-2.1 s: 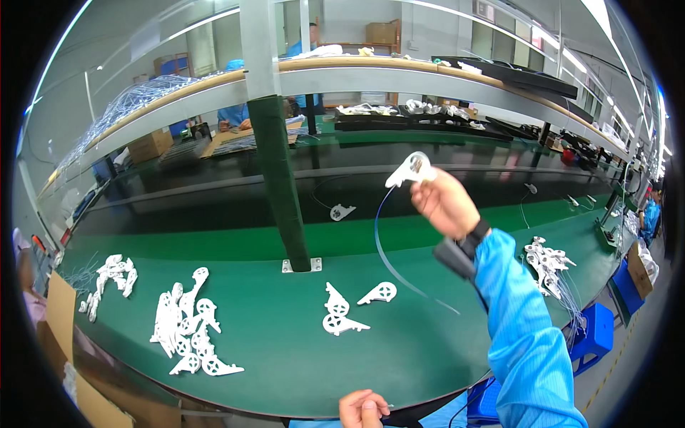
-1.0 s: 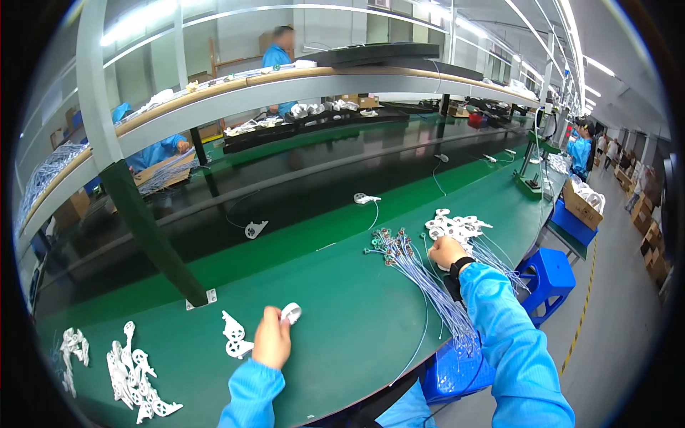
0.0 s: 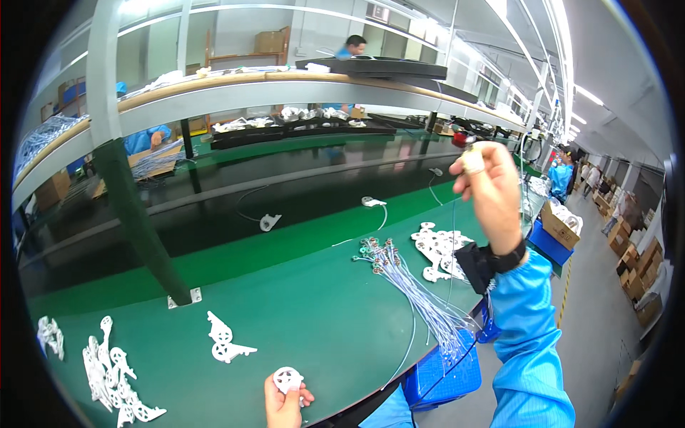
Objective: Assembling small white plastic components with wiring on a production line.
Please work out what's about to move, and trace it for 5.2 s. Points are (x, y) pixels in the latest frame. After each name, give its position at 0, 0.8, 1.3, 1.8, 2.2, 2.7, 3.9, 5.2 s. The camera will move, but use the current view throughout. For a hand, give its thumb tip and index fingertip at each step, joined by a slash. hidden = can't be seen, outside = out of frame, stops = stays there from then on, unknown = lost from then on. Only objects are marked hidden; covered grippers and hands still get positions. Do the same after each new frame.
white plastic housing: (287, 381) (282, 384) (257, 386) (260, 390) outside (285, 424) (296, 405) (292, 407)
blue-white wire with small circuit board: (455, 214) (344, 344) (360, 348) (367, 394) outside (304, 417) (300, 411) hidden
left hand: (296, 386)/(290, 374) (295, 390)/(284, 377) (272, 391)/(264, 380) (267, 394)/(261, 379) outside (290, 423)/(298, 422) (286, 413)/(287, 392) (286, 415)/(290, 396)
right hand: (471, 154)/(469, 154) (439, 266)/(415, 237) (475, 280)/(461, 260) (471, 343)/(456, 321) outside/(306, 427) (321, 420)/(302, 399) (310, 413)/(302, 402) (311, 411)/(304, 408)

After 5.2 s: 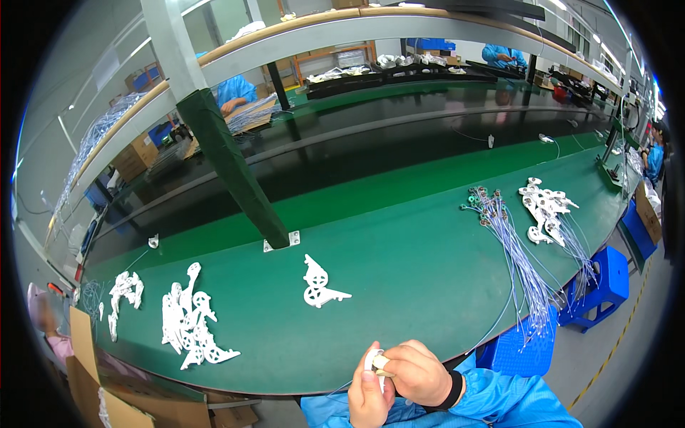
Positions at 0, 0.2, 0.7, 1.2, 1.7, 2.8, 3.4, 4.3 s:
left hand: (364, 369)/(373, 349) (369, 372)/(372, 349) (352, 357)/(382, 343) (352, 359)/(378, 343) (351, 360)/(366, 341) (349, 352)/(382, 340) (352, 351)/(385, 350) (352, 355)/(387, 361)
right hand: (391, 368)/(385, 364) (386, 368)/(383, 363) (383, 374)/(376, 352) (385, 368)/(374, 354) (384, 370)/(374, 360) (386, 363)/(369, 347) (388, 362)/(370, 351) (402, 355)/(392, 340)

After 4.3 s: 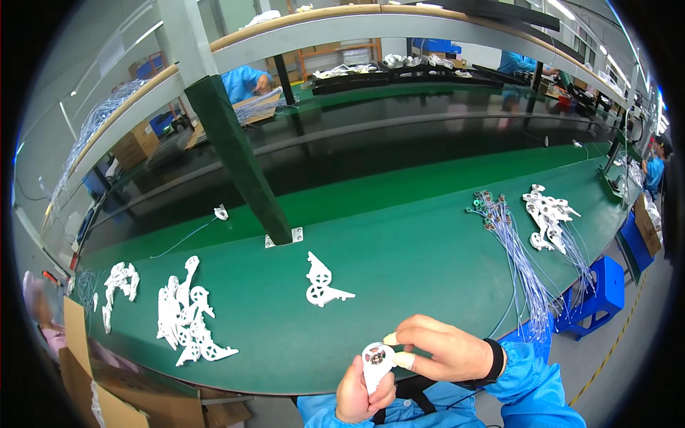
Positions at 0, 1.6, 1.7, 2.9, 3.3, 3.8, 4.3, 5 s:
white plastic housing: (376, 361) (455, 138) stops
white plastic housing: (323, 295) (323, 295) (323, 295) (349, 303) (372, 331) (351, 351) (362, 344) (379, 352)
blue-white wire with small circuit board: (376, 355) (435, 172) stops
blue-white wire with small circuit board: hidden hidden hidden (571, 160) (513, 202) (446, 291) (453, 309) (451, 325)
left hand: (354, 357)/(389, 363) (350, 309)/(340, 287) (348, 307)/(338, 288) (347, 315)/(335, 302) (375, 342)/(375, 323) (370, 360)/(370, 341) (380, 353)/(376, 337) (397, 358)/(395, 342)
right hand: (406, 358)/(397, 342) (541, 200)/(540, 201) (541, 206)/(541, 207) (577, 140)/(577, 139) (552, 168)/(545, 171) (507, 257)/(501, 250) (515, 273)/(505, 264) (513, 290)/(503, 276)

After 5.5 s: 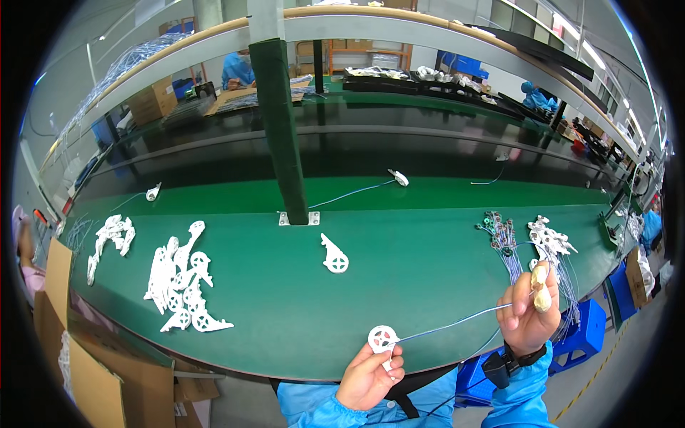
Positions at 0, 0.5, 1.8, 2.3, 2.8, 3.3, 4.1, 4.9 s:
white plastic housing: (382, 341) (380, 342) (385, 373) (409, 354) (408, 350) (408, 350) (405, 347) (399, 344)
blue-white wire with small circuit board: (482, 312) (483, 339) (427, 369) (374, 361) (377, 363) (381, 365) (376, 370) (399, 339)
left hand: (387, 353)/(390, 338) (381, 350)/(386, 340) (368, 382)/(378, 369) (388, 367)/(400, 347) (387, 364)/(399, 345) (394, 366)/(395, 344) (389, 364)/(386, 344) (361, 347)/(388, 354)
right hand: (545, 288)/(539, 276) (538, 324)/(537, 311) (438, 365)/(443, 342) (410, 369)/(415, 362) (411, 363)/(413, 354) (406, 363)/(411, 350) (402, 360)/(402, 351) (418, 356)/(415, 336)

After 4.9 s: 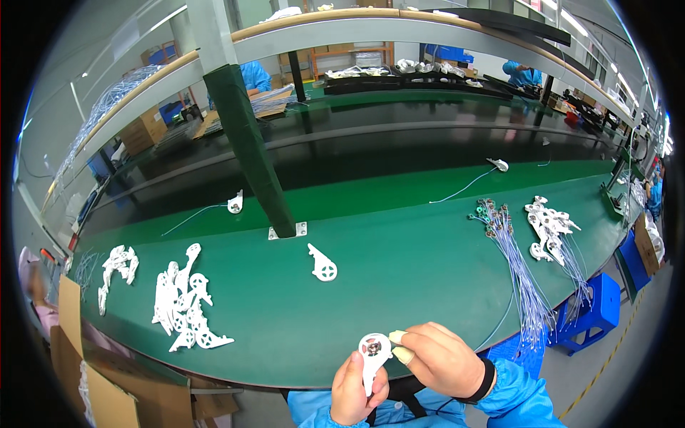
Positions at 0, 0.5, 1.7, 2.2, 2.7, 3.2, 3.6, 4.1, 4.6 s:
white plastic housing: (374, 353) (378, 356) (355, 346) (360, 344) (474, 135) stops
white plastic housing: (323, 266) (323, 266) (323, 266) (323, 266) (323, 266) (327, 276) (320, 278) (318, 275) (379, 338)
blue-white wire with small circuit board: (374, 348) (380, 349) (358, 342) (358, 339) (472, 166) stops
blue-white wire with green circuit board: hidden hidden hidden hidden hidden hidden hidden (536, 259) (510, 259)
left hand: (351, 354)/(380, 358) (359, 357)/(388, 360) (353, 355)/(373, 344) (349, 345)/(365, 340) (307, 281)/(307, 272) (326, 278)/(322, 267) (322, 276)/(312, 278) (320, 277)/(317, 267) (383, 349)/(382, 332)
right hand: (408, 360)/(400, 340) (395, 366)/(389, 350) (373, 352)/(366, 343) (372, 339)/(362, 324) (440, 175)/(449, 173) (522, 241)/(525, 246) (508, 235)/(513, 243) (552, 216)/(552, 216) (574, 209)/(563, 216)

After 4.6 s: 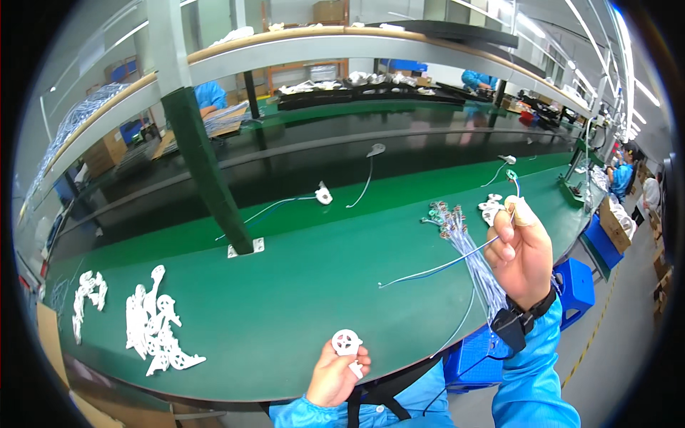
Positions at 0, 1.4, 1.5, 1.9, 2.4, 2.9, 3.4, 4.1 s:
white plastic housing: (346, 345) (322, 355) (317, 367) (326, 370) (338, 373) (354, 350) (363, 349) (356, 347)
blue-white wire with green circuit board: (462, 257) (439, 343) (426, 354) (352, 363) (343, 381) (370, 358) (327, 361) (325, 388)
left hand: (352, 355)/(349, 338) (322, 357)/(325, 350) (322, 374)/(318, 360) (337, 427)/(337, 413) (335, 381)/(342, 367) (352, 356)/(358, 347) (348, 357)/(351, 344) (341, 355)/(365, 357)
right hand: (524, 203)/(512, 211) (527, 295)/(515, 293) (495, 320)/(481, 314) (363, 379)/(347, 377) (361, 380)/(348, 370) (383, 371)/(372, 349) (373, 361)/(371, 342) (369, 359)/(365, 340)

